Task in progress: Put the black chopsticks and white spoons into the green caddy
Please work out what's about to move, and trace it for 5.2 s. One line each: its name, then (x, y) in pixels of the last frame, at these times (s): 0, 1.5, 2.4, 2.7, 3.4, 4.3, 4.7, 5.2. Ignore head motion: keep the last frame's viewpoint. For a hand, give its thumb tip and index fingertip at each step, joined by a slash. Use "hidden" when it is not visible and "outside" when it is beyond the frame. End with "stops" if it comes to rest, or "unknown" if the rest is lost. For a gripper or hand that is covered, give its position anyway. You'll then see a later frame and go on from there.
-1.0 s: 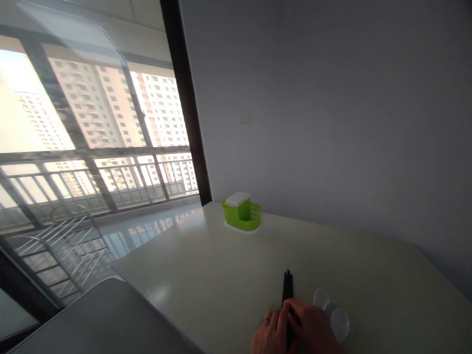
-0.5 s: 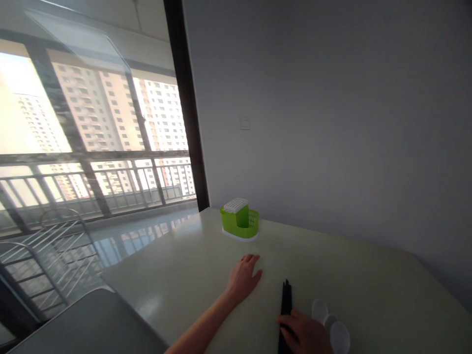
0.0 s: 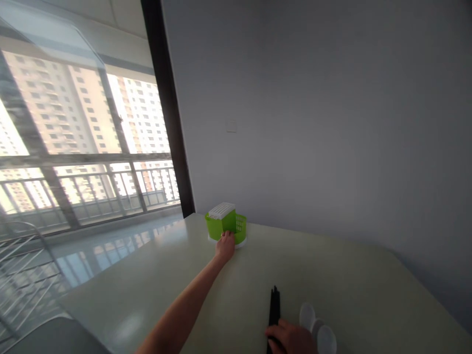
green plastic caddy: (226, 225) (290, 256) stops
pair of black chopsticks: hidden hidden (271, 336) (261, 339) (249, 309) (276, 321) (258, 287) (270, 225)
left hand: (241, 243)/(238, 236) (314, 280)/(314, 276) outside/(263, 348) (258, 350)/(257, 339) (249, 314)/(254, 307) (274, 336)/(277, 336) (260, 293)/(262, 292) (272, 227)/(272, 228)
right hand: (275, 344)/(266, 336) (275, 344)/(273, 343) (277, 337)/(273, 339) (276, 337)/(275, 342) (273, 339)/(268, 328) (266, 348)/(261, 343) (270, 345)/(261, 327) (274, 337)/(266, 329)

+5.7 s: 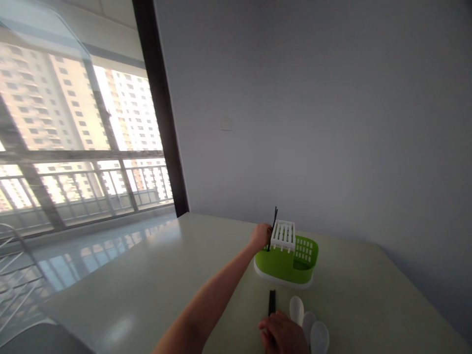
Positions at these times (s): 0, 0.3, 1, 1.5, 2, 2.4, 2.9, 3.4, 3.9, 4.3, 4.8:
pair of black chopsticks: (271, 231) (272, 230) (273, 230) (273, 228) (275, 218) stops
pair of black chopsticks: (271, 304) (271, 304) (271, 304) (271, 304) (271, 304) (271, 304) (255, 341) (242, 309) (262, 316) (261, 319) (262, 217)
left hand: (270, 234)/(272, 234) (269, 232)/(271, 227) (272, 231)/(273, 227) (272, 228)/(274, 224) (256, 259)/(257, 258) (266, 340)/(263, 332) (252, 339)/(252, 328) (236, 314)/(240, 310) (259, 321)/(263, 313) (262, 322)/(262, 322) (263, 215)/(262, 215)
right hand: (269, 335)/(261, 331) (269, 333)/(262, 330) (269, 334)/(262, 334) (269, 334)/(262, 333) (272, 329)/(271, 338) (276, 325)/(273, 333) (274, 324)/(274, 334) (267, 331)/(265, 333) (261, 340)/(262, 344) (265, 341)/(259, 346) (265, 333)/(260, 334)

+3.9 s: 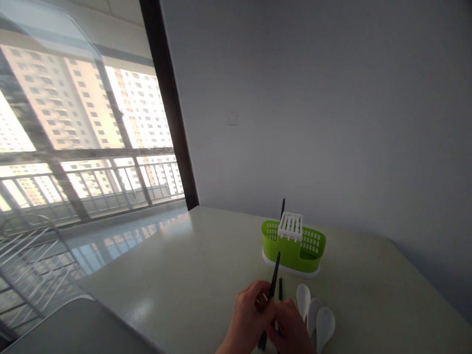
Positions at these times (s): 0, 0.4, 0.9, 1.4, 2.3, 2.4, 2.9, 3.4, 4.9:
pair of black chopsticks: (271, 296) (269, 299) (269, 208) (276, 219) stops
pair of black chopsticks: (281, 291) (281, 291) (281, 291) (281, 291) (281, 291) (281, 291) (274, 292) (260, 281) (262, 207)
left hand: (267, 303)/(271, 297) (270, 304)/(270, 304) (270, 207)/(269, 207) (276, 221)/(277, 220) (269, 222)/(270, 217) (266, 239)/(267, 239) (269, 299)/(269, 300) (252, 284)/(254, 285) (265, 206)/(265, 205)
right hand: (269, 320)/(269, 324) (272, 321)/(267, 325) (273, 314)/(268, 315) (266, 312)/(269, 317) (277, 302)/(274, 305) (280, 298)/(277, 299) (282, 297)/(278, 298) (276, 302)/(274, 305) (274, 315)/(268, 304)

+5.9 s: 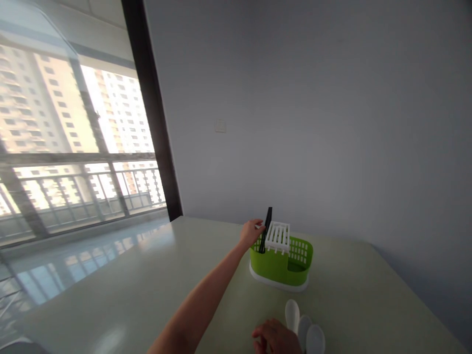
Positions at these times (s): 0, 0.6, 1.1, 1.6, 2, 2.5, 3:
white spoon: (292, 317) (294, 317) (280, 308) (270, 316) (255, 264) (258, 234) (258, 235)
left hand: (264, 226)/(264, 222) (285, 306)/(284, 301) (274, 297)/(276, 298) (261, 292)/(263, 294) (245, 253)/(246, 253) (255, 228)/(254, 229) (255, 228)/(253, 225)
right hand: (263, 342)/(255, 339) (258, 351)/outside (265, 329)/(269, 342) (266, 321)/(273, 335) (267, 322)/(266, 311) (264, 327)/(260, 323) (262, 336)/(256, 332)

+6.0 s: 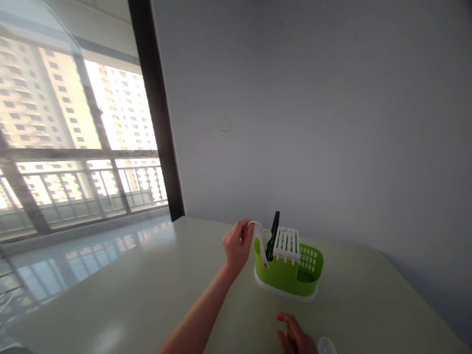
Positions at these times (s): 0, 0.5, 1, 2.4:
white spoon: (326, 346) (326, 346) (326, 346) (280, 307)
left hand: (251, 228)/(250, 227) (262, 232)/(260, 231) (264, 270)/(265, 269) (270, 291)/(271, 293)

